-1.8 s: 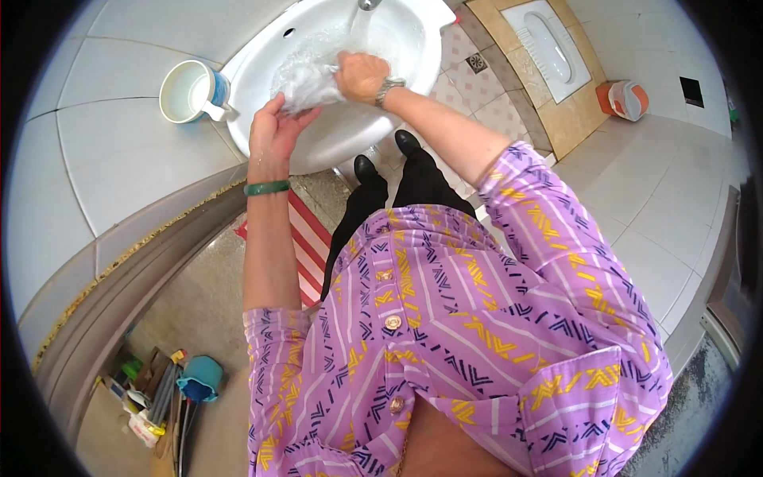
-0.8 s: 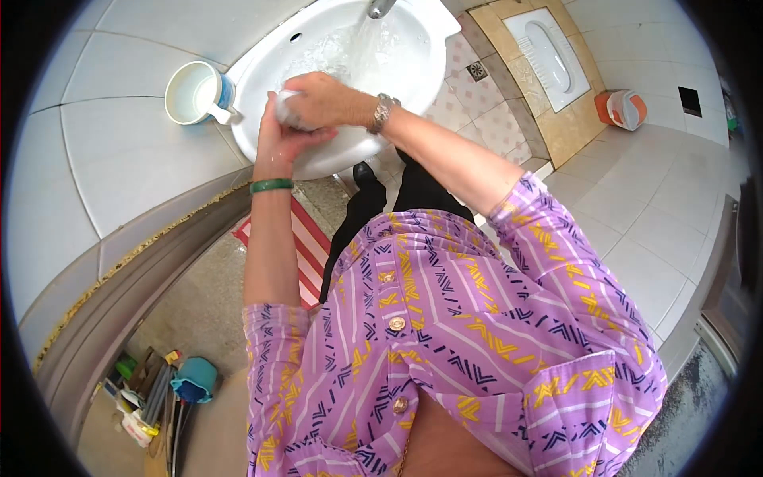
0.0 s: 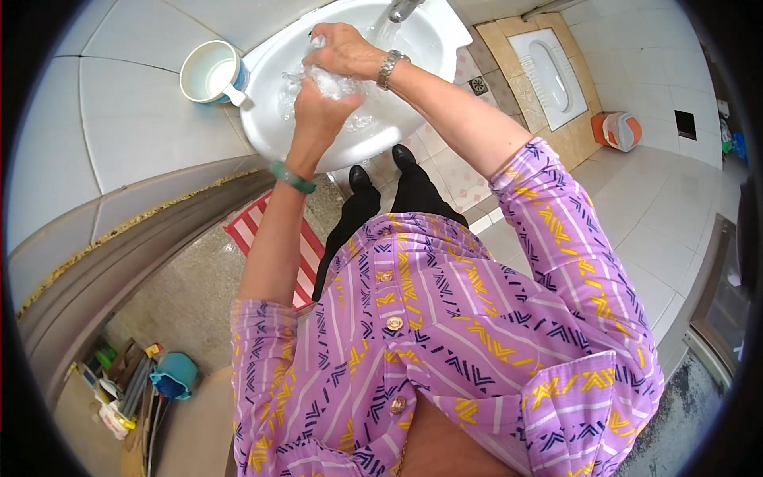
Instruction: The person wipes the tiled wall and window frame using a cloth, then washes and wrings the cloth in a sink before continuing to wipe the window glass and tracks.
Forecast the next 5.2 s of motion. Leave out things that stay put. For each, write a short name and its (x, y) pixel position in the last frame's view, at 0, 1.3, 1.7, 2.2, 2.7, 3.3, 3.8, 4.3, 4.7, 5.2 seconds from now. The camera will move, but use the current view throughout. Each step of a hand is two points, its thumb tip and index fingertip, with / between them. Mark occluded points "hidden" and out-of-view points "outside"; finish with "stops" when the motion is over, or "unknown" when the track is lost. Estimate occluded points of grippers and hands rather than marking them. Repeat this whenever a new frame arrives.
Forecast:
white cloth: (328, 79) (324, 73) (333, 69) (337, 58) (427, 66) (492, 82) (536, 172) (554, 130) (624, 186) (647, 368)
chrome faucet lever: (403, 8) (403, 8) (403, 8) (403, 8) (403, 8) (431, 1) outside outside hidden hidden
left hand: (357, 89)/(329, 72) (318, 57)/(346, 68) (342, 71)/(351, 78) (357, 59)/(359, 70) (350, 68)/(333, 68) outside (420, 4)/outside (551, 133)/(549, 119) (607, 178)/(621, 173) (702, 319)/(707, 330)
right hand: (306, 60)/(313, 45) (304, 22)/(288, 29) (311, 0)/(291, 18) (287, 13)/(290, 23) (300, 19)/(312, 20) (526, 79)/(508, 70) (560, 167)/(553, 166) (573, 139)/(571, 133) (632, 192)/(633, 193) (644, 366)/(642, 392)

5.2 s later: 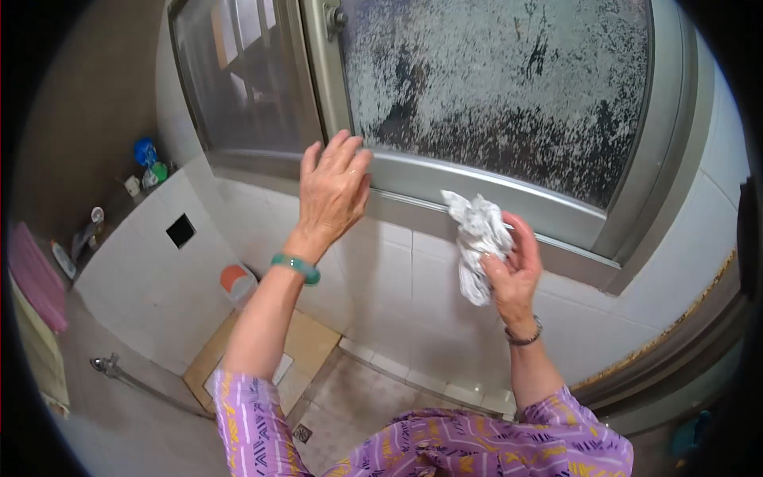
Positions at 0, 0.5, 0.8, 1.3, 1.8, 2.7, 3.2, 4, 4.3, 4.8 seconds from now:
white cloth: (479, 242) (443, 126) (316, 91) (305, 34) outside (570, 14) (671, 46) outside outside (559, 5)
frosted sliding window pane: (495, 101) (495, 101) (495, 101) (495, 101) (495, 101) (506, 37) (525, 45) (453, 59) (418, 28) outside
left hand: (360, 177)/(363, 158) (353, 157)/(354, 153) (353, 162)/(357, 156) (350, 166)/(356, 157) (354, 160)/(362, 148) (442, 145)/(462, 84) (439, 140)/(450, 96) (451, 157)/(468, 140) (470, 154)/(469, 129) (459, 150)/(443, 135)
right hand: (483, 258)/(504, 213) (449, 152)/(471, 99) (335, 97)/(317, 77) (320, 32)/(315, 24) outside (579, 40)/(585, 10) (672, 52)/(681, 39) outside outside outside

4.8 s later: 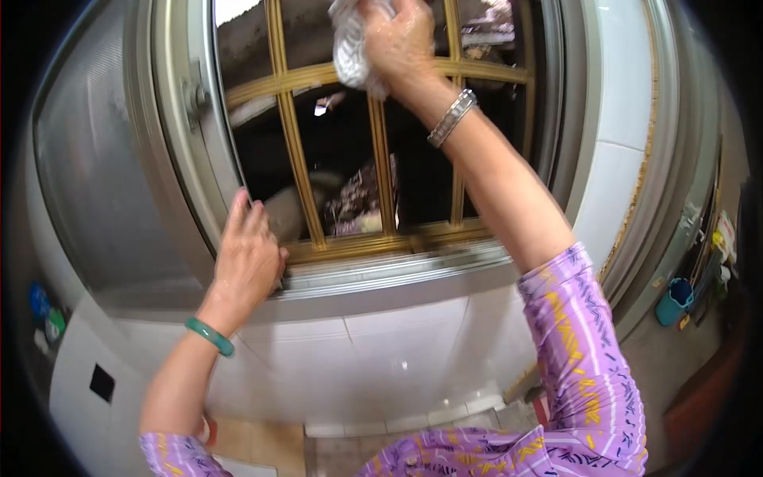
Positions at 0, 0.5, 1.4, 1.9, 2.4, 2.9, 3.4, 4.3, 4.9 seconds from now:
white cloth: (354, 45) outside outside (274, 43) outside (235, 29) (227, 33) outside (351, 25)
left hand: (282, 249)/(264, 236) (245, 245)/(243, 233) (276, 263)/(261, 267) (268, 261)/(255, 269) (272, 268)/(258, 282) (264, 264)/(252, 276) (269, 261)/(257, 274) stops

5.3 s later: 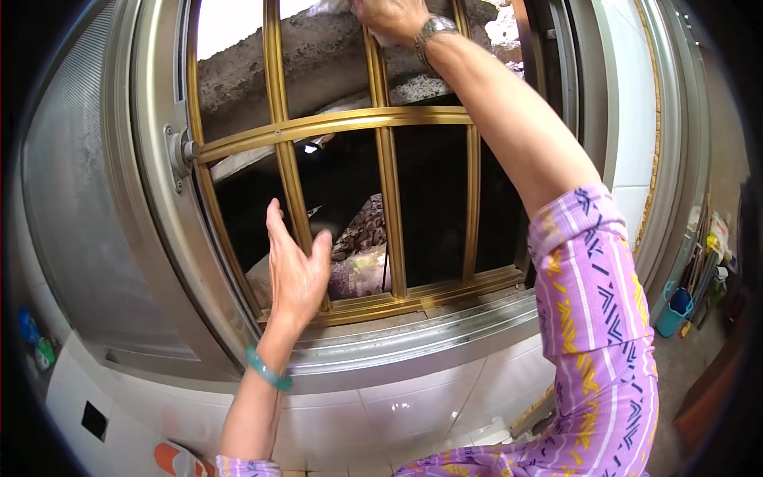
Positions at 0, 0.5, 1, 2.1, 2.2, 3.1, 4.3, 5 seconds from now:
white cloth: (340, 10) (350, 77) (340, 21) (417, 42) (442, 61) (451, 77) (471, 116) (401, 114)
left hand: (328, 235)/(282, 200) (312, 199)/(307, 216) (316, 196)/(312, 215) (316, 198)/(309, 211) (312, 197)/(305, 212) (309, 198)/(306, 215) (307, 197)/(300, 214) (313, 199)/(310, 214)
right hand: outside/(371, 8) (360, 75)/(366, 67) (365, 17)/(368, 16) (422, 65)/(421, 30) (446, 68)/(453, 40) (459, 74)/(470, 73) (480, 113)/(484, 110) (413, 110)/(415, 98)

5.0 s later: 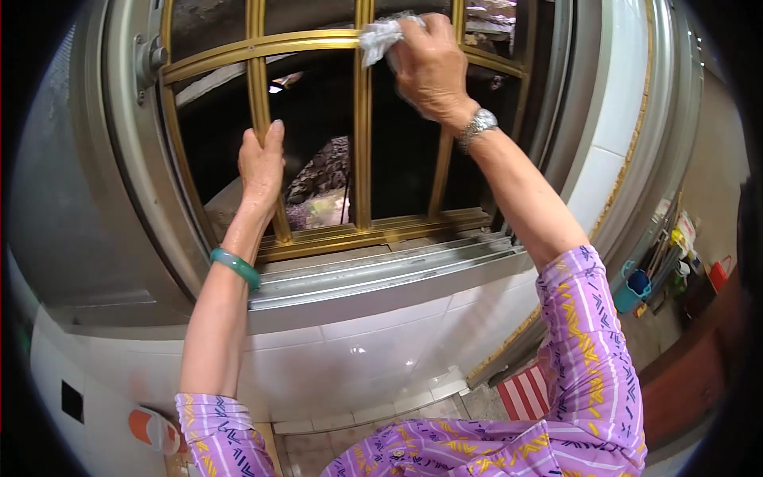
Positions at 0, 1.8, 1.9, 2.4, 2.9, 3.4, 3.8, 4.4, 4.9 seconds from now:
white cloth: (384, 41) (195, 203) (222, 216) (374, 144) (385, 213) (395, 234) (284, 235) (266, 243) (242, 266)
left hand: (279, 124)/(275, 140) (253, 317)/(238, 308) (252, 315)/(240, 300) (243, 314)/(234, 301) (236, 310)/(231, 300) (237, 312)/(228, 302) (245, 313)/(233, 305) (250, 313)/(234, 310) (261, 309)/(246, 307)
right hand: (397, 38)/(400, 27) (169, 144)/(167, 144) (197, 196)/(190, 192) (341, 99)/(340, 88) (392, 201)/(380, 189) (409, 224)/(389, 222) (309, 229)/(309, 228) (274, 226)/(262, 220) (268, 253)/(264, 253)

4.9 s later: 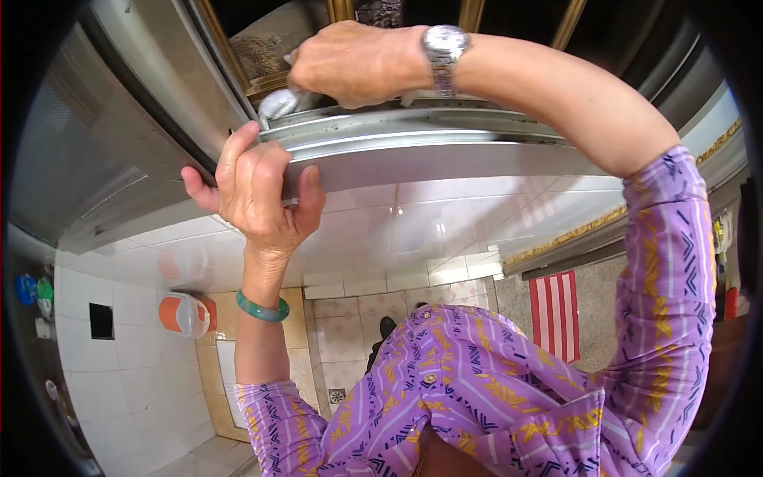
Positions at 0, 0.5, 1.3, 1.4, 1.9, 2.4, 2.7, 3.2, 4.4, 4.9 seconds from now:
white cloth: (284, 103) (348, 79) (553, 66) (596, 17) (624, 70) hidden (670, 63) hidden hidden (463, 98)
left hand: (311, 156)/(289, 155) (299, 163)/(290, 148) (358, 151)/(354, 126) (379, 135)/(369, 122) (403, 145)/(376, 127) (397, 155)/(378, 129) (407, 162)/(380, 140) (405, 163)/(383, 137) (402, 161)/(377, 159) (389, 137)/(369, 124)
right hand: (324, 84)/(317, 84) (378, 59)/(368, 49) (554, 72)/(560, 62) (599, 18)/(593, 1) (601, 78)/(602, 80) unknown

